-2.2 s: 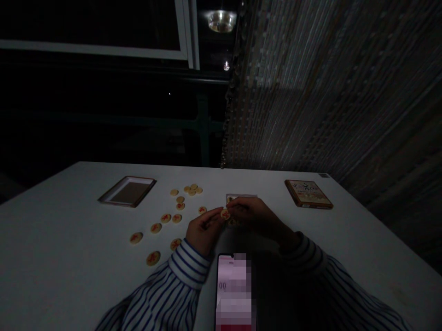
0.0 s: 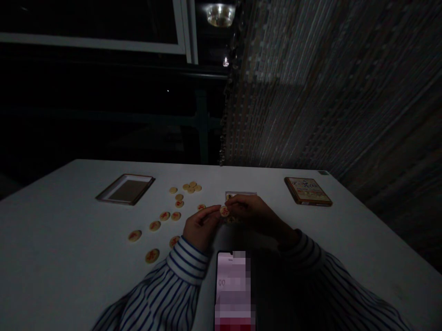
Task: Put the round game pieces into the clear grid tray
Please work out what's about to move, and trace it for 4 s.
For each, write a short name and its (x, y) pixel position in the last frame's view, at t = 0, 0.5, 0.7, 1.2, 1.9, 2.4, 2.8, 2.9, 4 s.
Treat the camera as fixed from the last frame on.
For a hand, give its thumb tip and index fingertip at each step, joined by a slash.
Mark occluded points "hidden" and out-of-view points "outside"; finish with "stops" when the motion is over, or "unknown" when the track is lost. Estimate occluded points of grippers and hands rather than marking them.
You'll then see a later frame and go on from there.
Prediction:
round wooden game piece with red character: (224, 211) (223, 210) (224, 210) (237, 205) (250, 209) (251, 211) stops
left hand: (223, 213)/(222, 208) (220, 212)/(220, 206) (221, 212)/(221, 207) (223, 217)/(224, 212) (224, 222)/(227, 214) (224, 223)/(227, 215) stops
right hand: (227, 209)/(224, 208) (225, 217)/(222, 208) (226, 217)/(222, 209) (237, 210)/(233, 201) (253, 214)/(250, 209) (253, 218)/(251, 214) (253, 219)/(250, 216) (254, 219)/(250, 215) (255, 219)/(252, 220)

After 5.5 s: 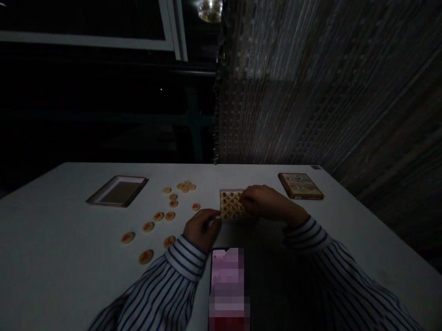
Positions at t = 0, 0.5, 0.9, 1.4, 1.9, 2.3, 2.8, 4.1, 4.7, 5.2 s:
round wooden game piece with red character: (195, 207) (195, 207) (195, 207) (198, 206) (198, 206) (200, 203) (204, 205) (215, 210) stops
left hand: (218, 220)/(220, 213) (198, 207)/(197, 200) (196, 208)/(194, 199) (196, 209)/(195, 200) (197, 208)/(195, 200) (201, 206)/(198, 197) (206, 208)/(203, 199) (217, 214)/(213, 205) stops
right hand: (245, 202)/(245, 205) (232, 203)/(230, 203) (228, 208)/(227, 209) (228, 209)/(228, 210) (228, 209)/(228, 210) (230, 205)/(228, 205) (231, 202)/(230, 202) (231, 202)/(227, 202) (229, 204)/(226, 206) (225, 208)/(223, 209)

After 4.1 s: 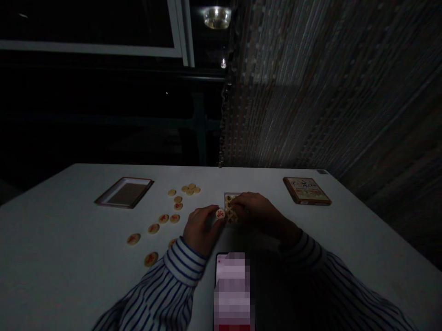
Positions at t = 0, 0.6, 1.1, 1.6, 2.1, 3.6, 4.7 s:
right hand: (235, 206)/(232, 206) (234, 208)/(230, 210) (230, 212)/(228, 213) (229, 214)/(227, 214) (228, 214)/(227, 215) (229, 210)/(225, 209) (228, 211)/(225, 211)

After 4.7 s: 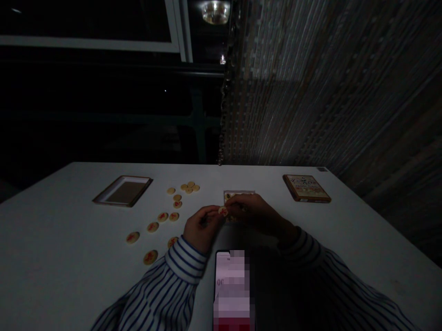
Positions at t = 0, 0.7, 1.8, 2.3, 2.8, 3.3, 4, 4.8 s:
round wooden game piece with red character: (223, 211) (224, 212) (224, 212) (223, 212) (222, 211) (222, 211) (224, 212) (237, 207)
right hand: (228, 209)/(225, 209) (228, 210)/(225, 208) (228, 210)/(224, 209) (228, 211)/(224, 208) (227, 214)/(221, 208) (225, 216)/(220, 209) (226, 217)/(222, 210) (239, 215)/(237, 205)

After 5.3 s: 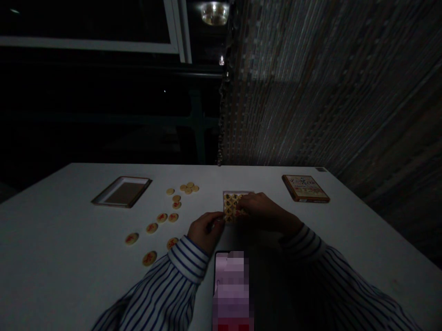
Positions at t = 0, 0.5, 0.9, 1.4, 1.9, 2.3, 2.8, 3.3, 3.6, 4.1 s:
right hand: (239, 216)/(240, 211) (240, 218)/(240, 213) (239, 217)/(239, 213) (241, 217)/(241, 217) (239, 218)/(239, 217) (240, 218)/(240, 217) (241, 218)/(240, 218) (240, 217)/(239, 217) (241, 218)/(239, 216) (246, 191)/(240, 186)

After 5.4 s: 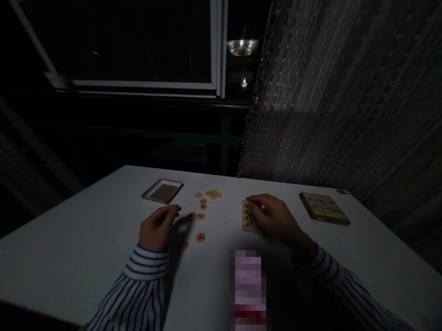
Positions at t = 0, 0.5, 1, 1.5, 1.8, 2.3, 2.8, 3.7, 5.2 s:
round wooden game piece with red character: (200, 237) (200, 237) (200, 237) (199, 238) (199, 238) (198, 234) (199, 229) (220, 218) (238, 211)
left hand: (177, 208)/(177, 208) (191, 222)/(192, 221) (201, 246)/(199, 230) (201, 244)/(200, 232) (201, 244)/(199, 234) (200, 238)/(201, 231) (200, 235)/(201, 225) (222, 222)/(222, 212) (241, 216)/(237, 208)
right hand: (251, 204)/(246, 199) (220, 220)/(214, 216) (218, 237)/(212, 229) (218, 236)/(215, 230) (219, 236)/(215, 229) (222, 233)/(217, 225) (226, 228)/(221, 219) (243, 213)/(237, 204) (247, 207)/(242, 206)

